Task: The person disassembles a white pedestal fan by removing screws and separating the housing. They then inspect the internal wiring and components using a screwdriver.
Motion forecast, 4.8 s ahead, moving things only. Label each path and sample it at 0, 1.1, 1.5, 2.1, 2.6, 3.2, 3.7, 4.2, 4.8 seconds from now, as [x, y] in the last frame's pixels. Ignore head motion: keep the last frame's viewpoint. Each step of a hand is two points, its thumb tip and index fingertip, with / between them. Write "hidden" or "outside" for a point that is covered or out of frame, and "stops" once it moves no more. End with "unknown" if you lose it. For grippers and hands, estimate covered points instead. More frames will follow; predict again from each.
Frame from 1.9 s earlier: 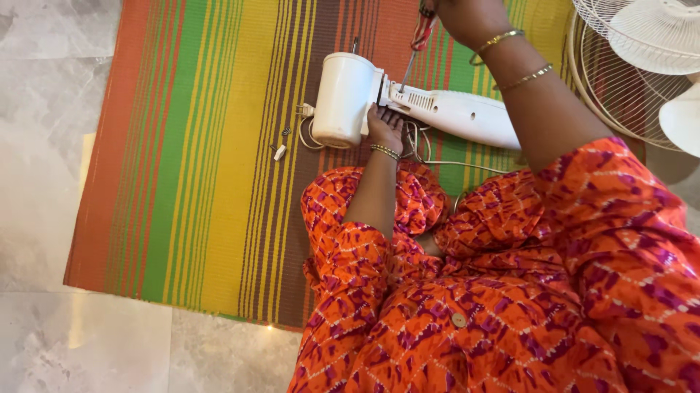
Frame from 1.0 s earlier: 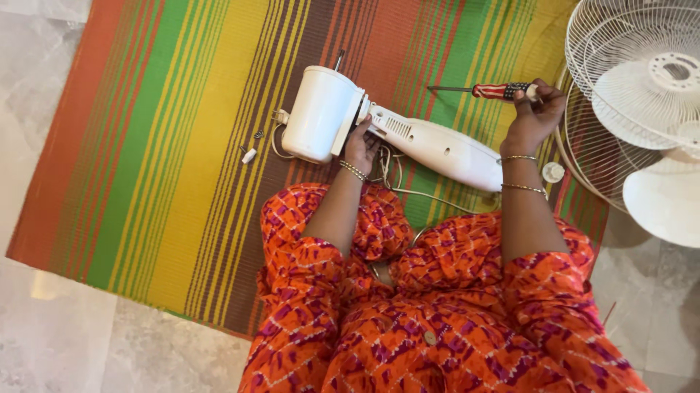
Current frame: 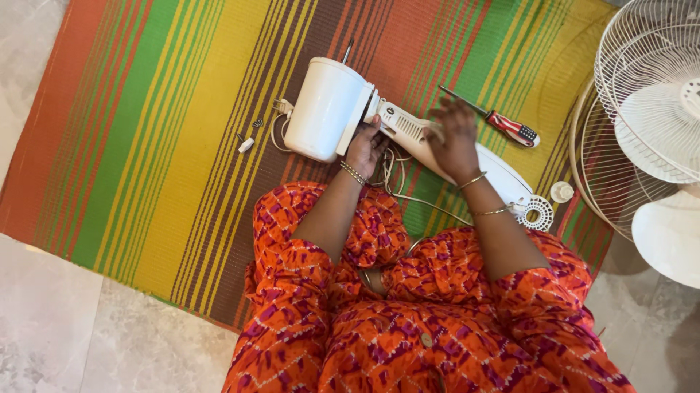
white fan motor head: [328, 110] [324, 97] stops
long white fan stand housing: [448, 158] [468, 149] [466, 147] [468, 146] [470, 147] [470, 147] [469, 145] [471, 147] [466, 141]
left hand: [377, 118]/[376, 114] [373, 111]/[379, 113] [364, 130]/[370, 133] [385, 150]/[375, 136] [374, 147]/[369, 143] [377, 148]/[368, 145] [378, 148]/[370, 141] [382, 145]/[380, 135] [276, 90]/[265, 88]
right hand: [427, 133]/[433, 115] [385, 101]/[395, 98] [384, 101]/[392, 98] [387, 104]/[394, 101] [391, 105]/[395, 102] [391, 107]/[392, 101] [390, 106]/[392, 100] [391, 105]/[392, 100] [393, 99]/[394, 90]

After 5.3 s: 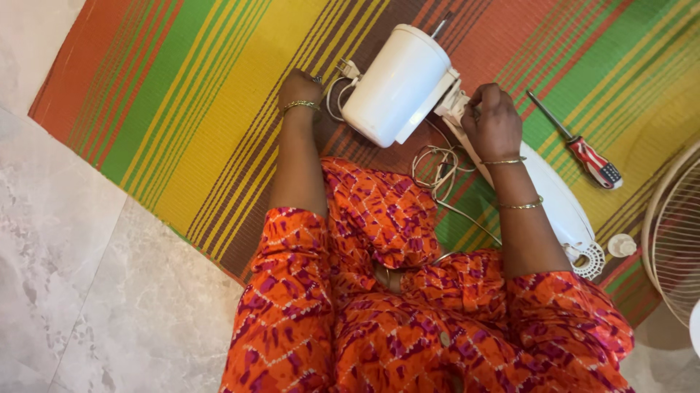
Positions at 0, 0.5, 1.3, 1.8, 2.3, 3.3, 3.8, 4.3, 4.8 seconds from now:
left hand: [316, 78]/[305, 77] [454, 128]/[454, 124] [450, 122]/[452, 117] [453, 116]/[458, 114] [451, 115]/[457, 114] [441, 117]/[449, 117] [440, 117]/[449, 119] [436, 119]/[446, 118] [431, 121]/[446, 119]
right hand: [469, 106]/[479, 98] [462, 102]/[473, 93] [477, 101]/[479, 99] [470, 103]/[474, 101] [461, 109]/[473, 107] [457, 104]/[473, 115] [462, 106]/[475, 106] [457, 109]/[471, 106] [459, 107]/[467, 104]

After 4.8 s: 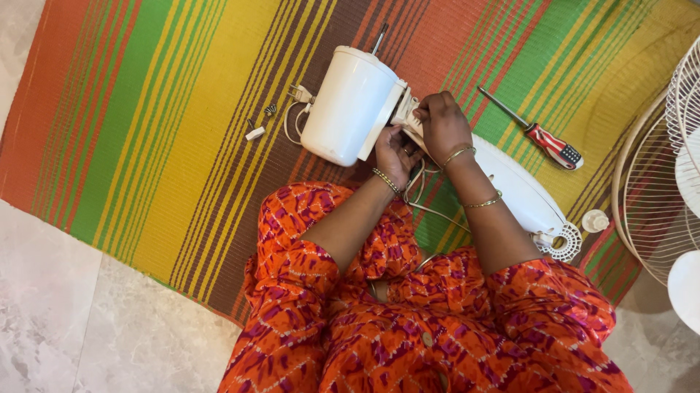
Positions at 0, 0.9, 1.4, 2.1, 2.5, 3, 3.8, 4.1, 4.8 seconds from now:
white fan motor head: [350, 105] [350, 106] [350, 107] [351, 107] [352, 108] [344, 120] [352, 121] [352, 121] [358, 124]
long white fan stand housing: [497, 176] [499, 176] [499, 177] [499, 178] [493, 178] [464, 175] [476, 166] [484, 157] [480, 153]
long metal bolt: hidden hidden [424, 114] [430, 110] [433, 108] [438, 128] [375, 125] [234, 131] [257, 132]
left hand: [394, 126]/[410, 121] [395, 128]/[410, 124] [395, 128]/[410, 125] [395, 130]/[410, 126] [396, 129]/[410, 125] [391, 129]/[403, 127] [363, 94]/[369, 89] [234, 84]/[234, 83] [219, 103]/[214, 102]
right hand: [417, 111]/[425, 107] [417, 114]/[430, 110] [421, 117]/[426, 105] [427, 111]/[430, 107] [441, 98]/[437, 94] [442, 109]/[449, 109] [487, 197]/[502, 174] [499, 217]/[545, 171] [494, 199]/[536, 153]

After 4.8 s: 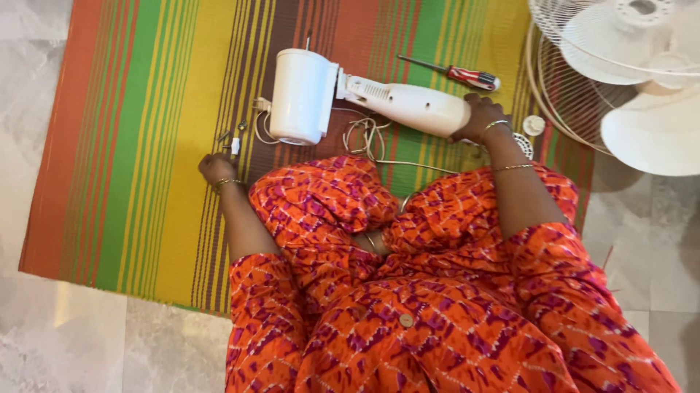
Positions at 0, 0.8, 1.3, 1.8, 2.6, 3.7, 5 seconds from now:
white fan motor head: [303, 96] [322, 90] [322, 90] [322, 90] [310, 84] [278, 94] [279, 101]
long white fan stand housing: [416, 107] [441, 105] [441, 105] [431, 101] [419, 123] [329, 166] [365, 158]
white stand half with wiring: hidden hidden hidden hidden [447, 98] [404, 140] [440, 156]
left hand: [215, 148]/[211, 149] [356, 134]/[352, 114] [357, 124]/[353, 107] [422, 118]/[418, 119] [413, 119]/[415, 121] [306, 149]/[330, 150] [337, 153]/[357, 149]
right hand: [450, 144]/[466, 98] [499, 112]/[507, 107] [491, 133]/[504, 118] [489, 126]/[497, 120] [474, 141]/[474, 144] [436, 154]/[438, 145] [412, 209]/[404, 178]

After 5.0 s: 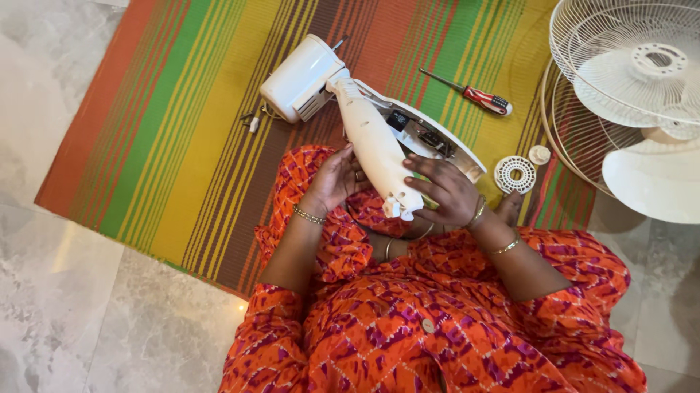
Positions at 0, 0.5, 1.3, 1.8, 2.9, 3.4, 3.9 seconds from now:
white fan motor head: [303, 79] [310, 78] [310, 72] [317, 70] [341, 32] [351, 64] [361, 64]
long white fan stand housing: [372, 144] [376, 128] [405, 107] [440, 98] [501, 68] [507, 83] [508, 86]
white stand half with wiring: [424, 131] [424, 131] [424, 131] [424, 131] [424, 131] [424, 131] [558, 123]
left hand: [349, 144]/[369, 147] [276, 102]/[269, 105] [295, 79]/[264, 95] [319, 76]/[264, 80] [372, 41]/[324, 2] [370, 44]/[350, 18] [397, 92]/[381, 25]
right hand: [411, 210]/[407, 175] [413, 188]/[426, 155] [453, 160]/[481, 126] [494, 155]/[531, 118] [574, 92]/[614, 64] [594, 94]/[620, 76] [589, 88]/[603, 78]

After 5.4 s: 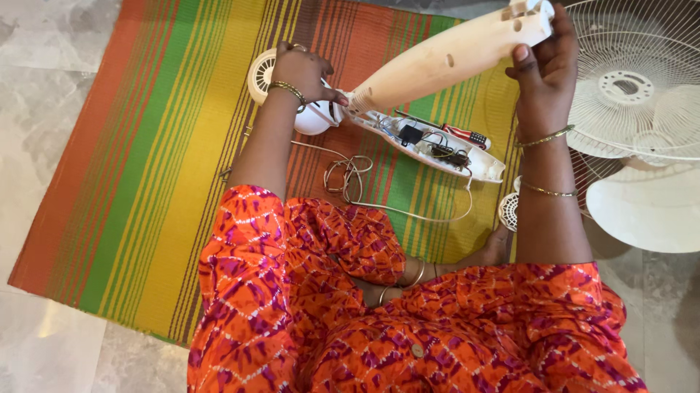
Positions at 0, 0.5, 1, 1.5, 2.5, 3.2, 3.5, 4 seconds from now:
screwdriver with flag-pattern handle: [448, 129] [448, 129] hidden hidden [445, 105] [551, 157] [561, 150] [544, 161]
white fan motor head: [287, 92] [280, 104] [299, 148] [300, 147] [299, 132] [289, 134] [292, 138] [284, 142]
long white fan stand housing: [448, 59] [454, 67] [444, 84] [450, 95] [446, 153] [438, 136] [445, 146] [435, 148]
white stand half with wiring: [429, 144] [431, 137] [440, 127] [446, 131] hidden [441, 169] [444, 176] [443, 180]
left hand: [344, 111]/[326, 76] [350, 134]/[341, 99] [357, 141]/[347, 120] [360, 142]/[351, 121] [364, 152]/[362, 135] [357, 152]/[355, 133] [360, 158]/[356, 137] [353, 161]/[353, 138]
right hand: [518, 47]/[556, 11] [528, 56]/[560, 25] [513, 73]/[543, 38] [537, 97]/[544, 58] [470, 120]/[478, 106] [576, 145]/[595, 132] [550, 146]/[571, 134] [559, 148]/[574, 143]

